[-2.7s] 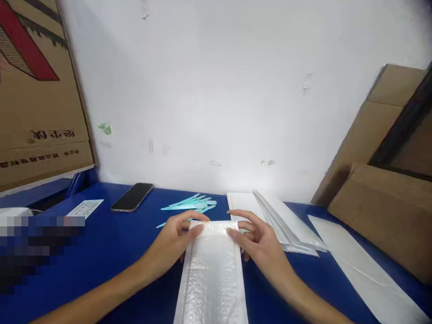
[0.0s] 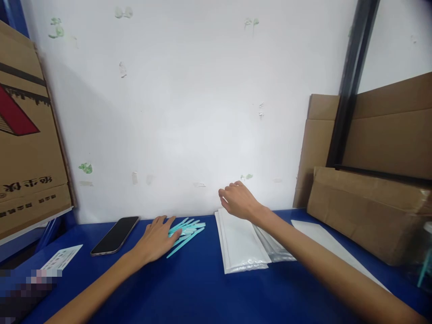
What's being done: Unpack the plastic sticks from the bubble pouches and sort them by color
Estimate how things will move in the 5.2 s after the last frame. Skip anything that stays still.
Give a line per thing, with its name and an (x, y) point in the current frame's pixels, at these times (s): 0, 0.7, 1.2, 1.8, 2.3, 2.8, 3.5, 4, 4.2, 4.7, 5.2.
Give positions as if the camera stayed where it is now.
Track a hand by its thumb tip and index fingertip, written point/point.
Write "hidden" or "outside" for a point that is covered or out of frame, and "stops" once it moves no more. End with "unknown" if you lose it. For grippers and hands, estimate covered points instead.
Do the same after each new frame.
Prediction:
bunch of teal plastic sticks: (184, 232) (185, 231) (186, 229) (182, 248) (184, 257) (187, 254) (182, 267) (188, 274) (190, 276) stops
right hand: (222, 199)/(224, 199) (222, 238)/(217, 240) (222, 226)/(214, 224) (194, 239)/(181, 206) (186, 257)/(174, 220) (191, 251)/(180, 218) (202, 254)/(192, 253) (209, 252)/(201, 254) (211, 253)/(203, 257) (206, 252)/(202, 263) (210, 255)/(200, 257)

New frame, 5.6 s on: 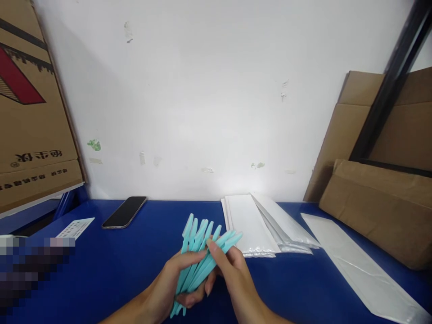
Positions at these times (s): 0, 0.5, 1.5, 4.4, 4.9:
bunch of teal plastic sticks: (197, 264) (197, 266) (197, 249) (162, 212) (181, 247)
white bubble pouch: (350, 258) (350, 258) (350, 258) hidden (210, 293)
left hand: (205, 248)/(207, 293) (204, 253)/(206, 295) (219, 254)/(200, 266) (174, 211)/(159, 225) (186, 231)/(176, 236)
right hand: (210, 239)/(204, 252) (204, 242)/(203, 253) (207, 278)/(212, 227) unknown

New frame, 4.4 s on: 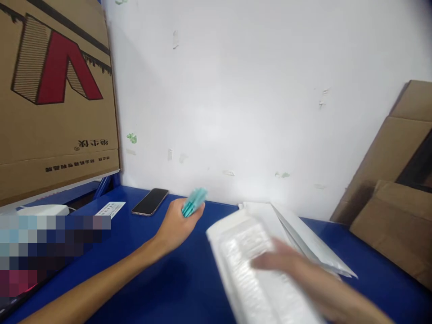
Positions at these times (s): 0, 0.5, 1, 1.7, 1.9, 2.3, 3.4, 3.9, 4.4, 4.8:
bunch of teal plastic sticks: (192, 205) (204, 242) (207, 244) (210, 246) (210, 243) (209, 246) (208, 248) (208, 258) (209, 271) (209, 272)
white bubble pouch: hidden (229, 293) (229, 299) (234, 304) (234, 303) (230, 297) (236, 301) (233, 302) (228, 308) (229, 310)
left hand: (202, 206)/(189, 217) (210, 227)/(199, 231) (210, 229)/(200, 232) (204, 229)/(205, 233) (203, 226)/(204, 230) (212, 234)/(203, 237) (207, 235)/(199, 238) (214, 243)/(216, 242) (214, 249)/(225, 251) (217, 249)/(229, 251)

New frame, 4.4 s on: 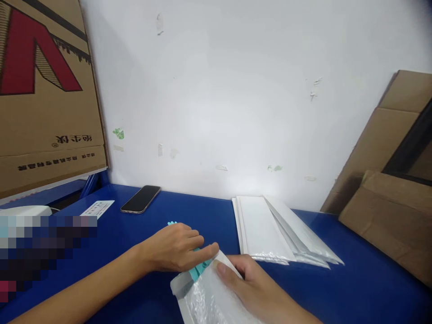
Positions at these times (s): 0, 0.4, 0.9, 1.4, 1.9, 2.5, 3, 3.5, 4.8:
bunch of teal plastic sticks: (197, 268) (197, 269) (201, 259) (199, 260) (202, 245) (206, 249) (216, 228) (266, 190) hidden
white bubble pouch: (217, 302) (217, 305) (217, 306) (216, 304) (225, 294) (225, 292) (235, 283) (263, 269) (225, 266)
left hand: (202, 246)/(214, 246) (205, 245)/(218, 247) (210, 253)/(221, 256) (206, 239)/(213, 241) (210, 223)/(209, 211) (198, 230)/(215, 228) (193, 210)/(209, 193) (228, 264)/(234, 266) (219, 229)/(222, 223)
right hand: (215, 263)/(223, 290) (210, 298)/(200, 279) (209, 304)/(200, 267) (213, 304)/(204, 265) (221, 290)/(206, 243) (218, 280)/(206, 246) (228, 255)/(221, 230) (266, 222)/(263, 207) (238, 237)/(234, 225)

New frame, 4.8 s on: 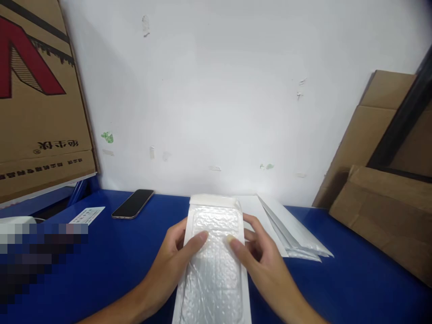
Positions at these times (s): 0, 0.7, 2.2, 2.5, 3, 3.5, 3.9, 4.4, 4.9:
white bubble pouch: (214, 267) (215, 278) (273, 271) (247, 244) (257, 225) (254, 222) stops
left hand: (209, 231)/(213, 225) (211, 230)/(206, 223) (225, 251)/(244, 264) (238, 226)/(249, 233) (247, 218)/(238, 210) (186, 211)/(187, 216) (187, 223)/(186, 208) stops
right hand: (228, 237)/(225, 225) (241, 225)/(229, 219) (259, 208)/(261, 225) (239, 167)/(239, 178) (234, 194)/(234, 186) (206, 256)/(217, 259) (198, 289)/(208, 295) stops

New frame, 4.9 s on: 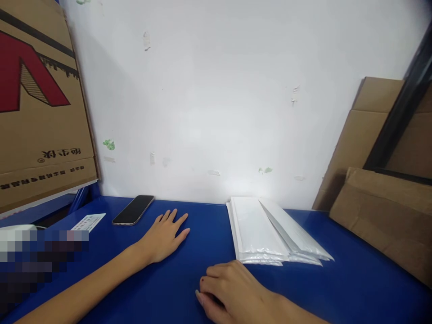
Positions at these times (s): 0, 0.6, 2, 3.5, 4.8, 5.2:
white bubble pouch: (253, 226) (253, 226) (253, 226) (253, 226) (205, 234) (194, 244)
right hand: (201, 297)/(210, 305) (200, 296)/(210, 304) (202, 295)/(213, 305) (204, 295)/(211, 299) (232, 269)/(206, 241) (235, 290)/(203, 261)

